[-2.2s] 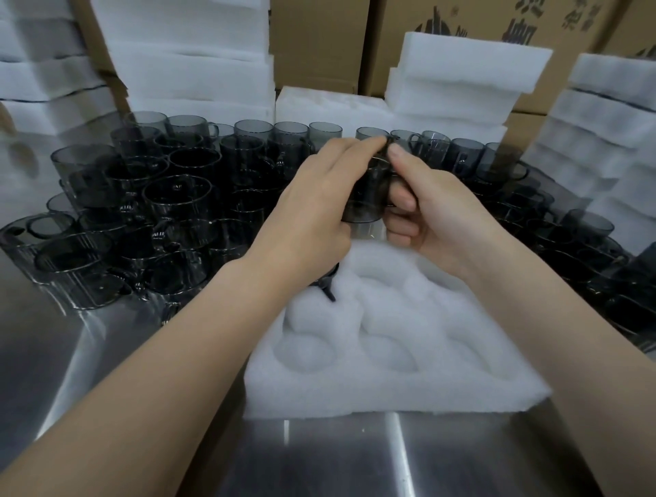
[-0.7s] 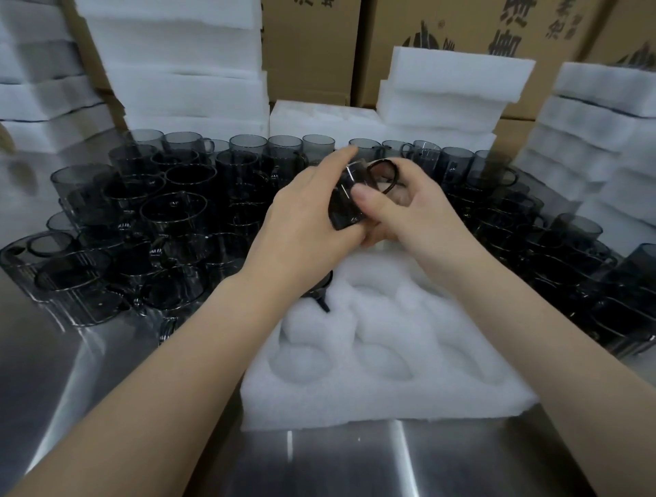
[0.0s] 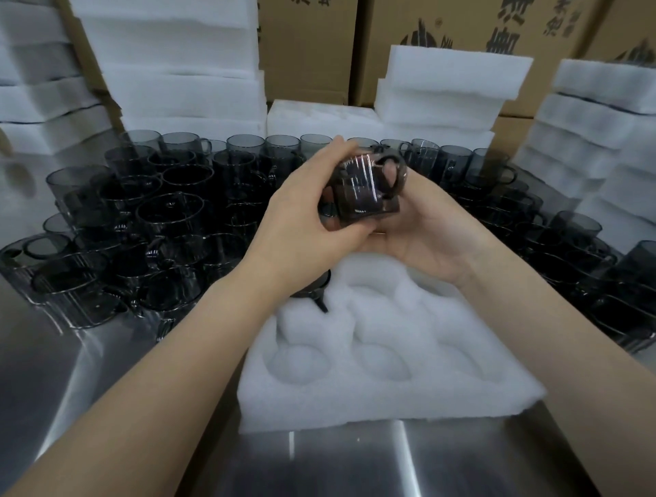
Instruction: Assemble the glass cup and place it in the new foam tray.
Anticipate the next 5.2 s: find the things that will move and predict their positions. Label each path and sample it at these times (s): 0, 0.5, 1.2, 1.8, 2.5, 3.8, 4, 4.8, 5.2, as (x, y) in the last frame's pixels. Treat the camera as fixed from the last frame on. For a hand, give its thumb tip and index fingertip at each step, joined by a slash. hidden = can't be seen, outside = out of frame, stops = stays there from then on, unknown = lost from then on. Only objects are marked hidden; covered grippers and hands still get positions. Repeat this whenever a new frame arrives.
smoky glass cup with handle: (364, 189) (359, 202) (382, 189) (371, 194) (364, 195) (365, 264) (360, 271) (372, 277) (372, 277)
smoky glass cup with handle: hidden hidden hidden hidden hidden (438, 215) (438, 215) (427, 205) (424, 202)
left hand: (375, 221)/(359, 142) (385, 225)/(373, 155) (373, 226)/(371, 169) (385, 220)/(370, 138) (383, 223)/(372, 142) (305, 227)/(336, 229) stops
right hand: (375, 166)/(337, 172) (368, 167)/(354, 144) (392, 149)/(351, 165) (381, 149)/(344, 170) (382, 157)/(348, 175) (346, 278)/(333, 259) (331, 275)/(315, 234) (401, 203)/(406, 178) (419, 213)/(423, 198)

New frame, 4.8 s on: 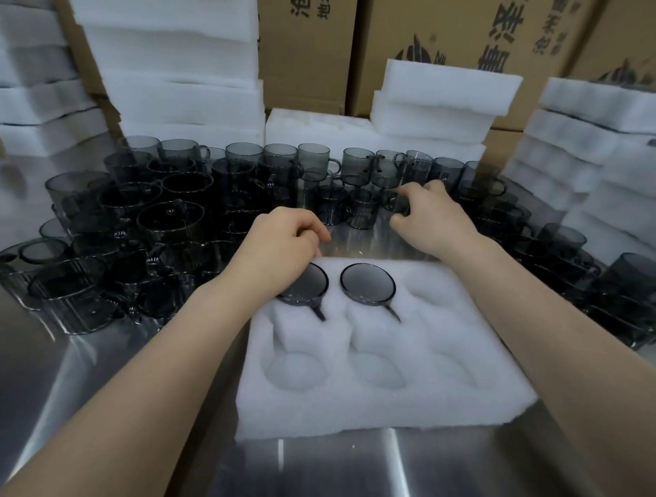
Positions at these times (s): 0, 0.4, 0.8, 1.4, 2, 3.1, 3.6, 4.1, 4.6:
smoky glass cup with handle: (421, 216) (417, 212) (398, 220) (350, 201) (360, 217) (348, 196) (353, 215) (341, 200) (353, 193)
left hand: (300, 235)/(331, 240) (304, 235)/(333, 241) (317, 234)/(338, 225) (362, 232)/(340, 187) (367, 251)/(360, 198) (366, 226)/(337, 175) (369, 248)/(363, 190) (362, 231)/(346, 181) (374, 213)/(357, 180)
right hand: (396, 213)/(400, 189) (413, 222)/(417, 208) (409, 211)/(392, 205) (353, 201)/(358, 164) (360, 178)/(374, 203) (383, 173)/(349, 177) (360, 197)/(364, 195) (370, 200)/(347, 176) (382, 170)/(362, 185)

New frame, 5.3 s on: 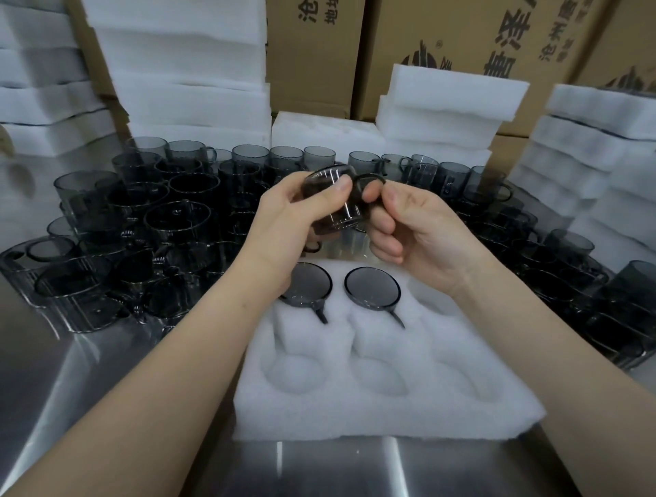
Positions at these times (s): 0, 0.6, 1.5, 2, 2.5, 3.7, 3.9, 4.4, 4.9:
smoky glass cup with handle: (334, 201) (341, 201) (382, 214) (363, 213) (377, 201) (371, 214) (374, 213) (366, 210) (359, 206)
left hand: (351, 183)/(345, 185) (367, 226)/(351, 165) (395, 265)/(388, 177) (389, 246)/(366, 195) (387, 246)/(360, 184) (386, 244)/(378, 162) (385, 246)/(384, 167) (366, 240)/(383, 172) (362, 227)/(370, 162)
right hand: (381, 189)/(364, 200) (403, 163)/(371, 192) (389, 165)/(362, 188) (375, 177)/(362, 183) (406, 158)/(362, 163) (391, 172)/(345, 187) (394, 171)/(355, 177) (382, 174)/(366, 190) (404, 169)/(393, 197)

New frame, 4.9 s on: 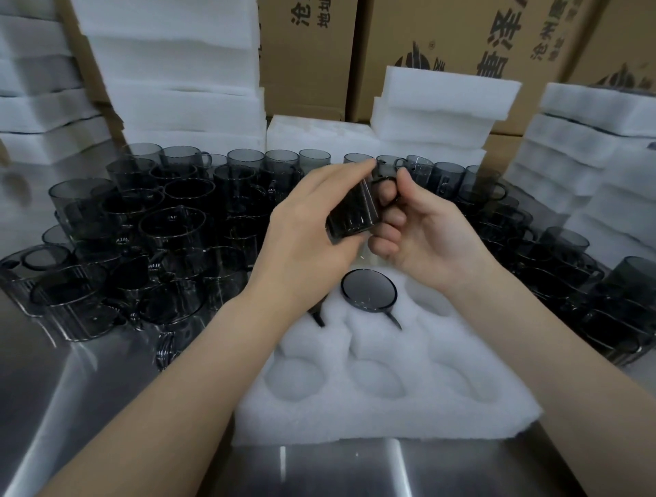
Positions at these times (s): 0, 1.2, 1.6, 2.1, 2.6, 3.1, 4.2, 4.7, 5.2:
smoky glass cup with handle: (354, 209) (378, 235) (380, 235) (370, 243) (436, 278) (426, 280) (431, 289) stops
smoky glass cup with handle: hidden hidden hidden hidden (362, 212) (362, 212) (362, 212) (371, 214) (333, 209)
left hand: (357, 230)/(363, 164) (384, 255)/(372, 160) (393, 276)/(385, 168) (370, 193)/(387, 189) (327, 200)/(349, 191) (335, 209)/(358, 211) (342, 225)/(365, 231) (352, 229)/(354, 204) (360, 243)/(345, 193)
right hand: (397, 171)/(387, 199) (374, 205)/(351, 201) (384, 189)/(350, 206) (373, 196)/(340, 218) (412, 276)/(409, 257) (401, 289)/(404, 278) (364, 216)/(361, 190) (368, 205)/(374, 209) (337, 228)/(331, 190)

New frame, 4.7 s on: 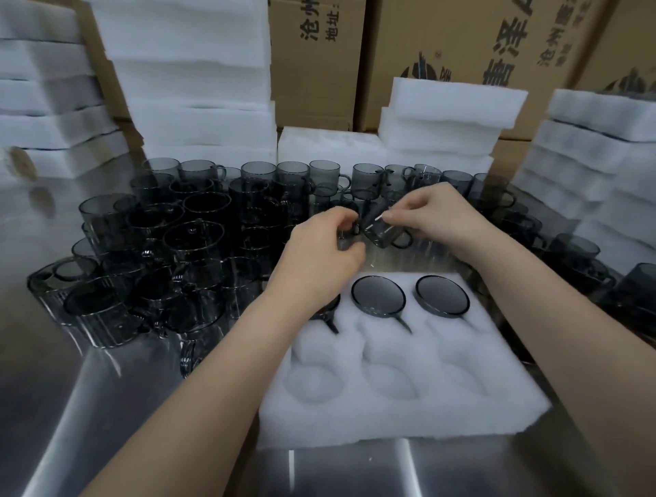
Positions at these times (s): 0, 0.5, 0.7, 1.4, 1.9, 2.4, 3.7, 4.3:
smoky glass cup with handle: (381, 225) (345, 223) (352, 228) (339, 218) (360, 222) (349, 208) (371, 226) (373, 210)
left hand: (362, 240)/(364, 215) (371, 253)/(355, 205) (366, 260)/(366, 203) (359, 256)/(350, 204) (386, 253)/(362, 203) (366, 229)/(339, 167) (384, 245)/(366, 202) (371, 231)/(352, 170)
right hand: (378, 215)/(383, 219) (348, 239)/(342, 203) (336, 242)/(354, 209) (353, 230)/(337, 195) (370, 175)/(363, 201) (364, 201)/(348, 185) (381, 183)/(388, 207) (385, 189)/(376, 186)

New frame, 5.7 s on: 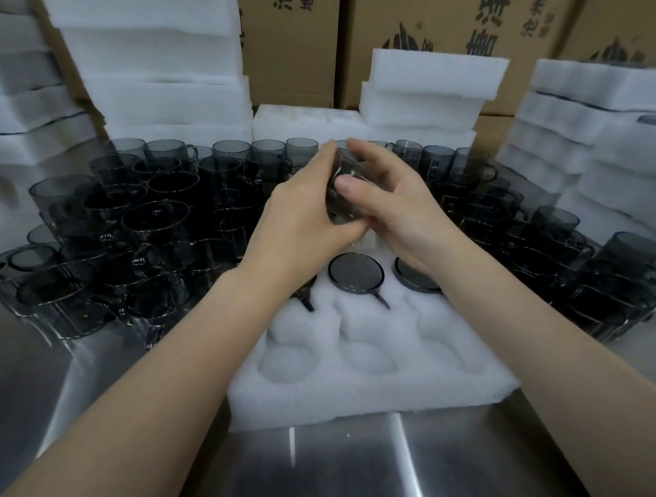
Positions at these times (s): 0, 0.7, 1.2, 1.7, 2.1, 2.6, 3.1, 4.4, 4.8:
smoky glass cup with handle: (351, 187) (361, 192) (363, 191) (362, 196) (353, 185) (362, 187) (372, 195) (338, 181) (345, 190)
left hand: (375, 215)/(354, 156) (358, 227)/(352, 136) (377, 236)/(359, 147) (365, 237)/(363, 148) (346, 220)/(350, 152) (378, 227)/(364, 155) (380, 243)/(370, 163) (356, 205)/(329, 140) (342, 215)/(343, 152)
right hand: (335, 185)/(340, 152) (361, 149)/(329, 168) (373, 149)/(354, 140) (373, 160)/(365, 158) (368, 159)/(353, 147) (378, 146)/(351, 152) (367, 160)/(350, 166) (368, 159)/(356, 179) (359, 164)/(370, 180)

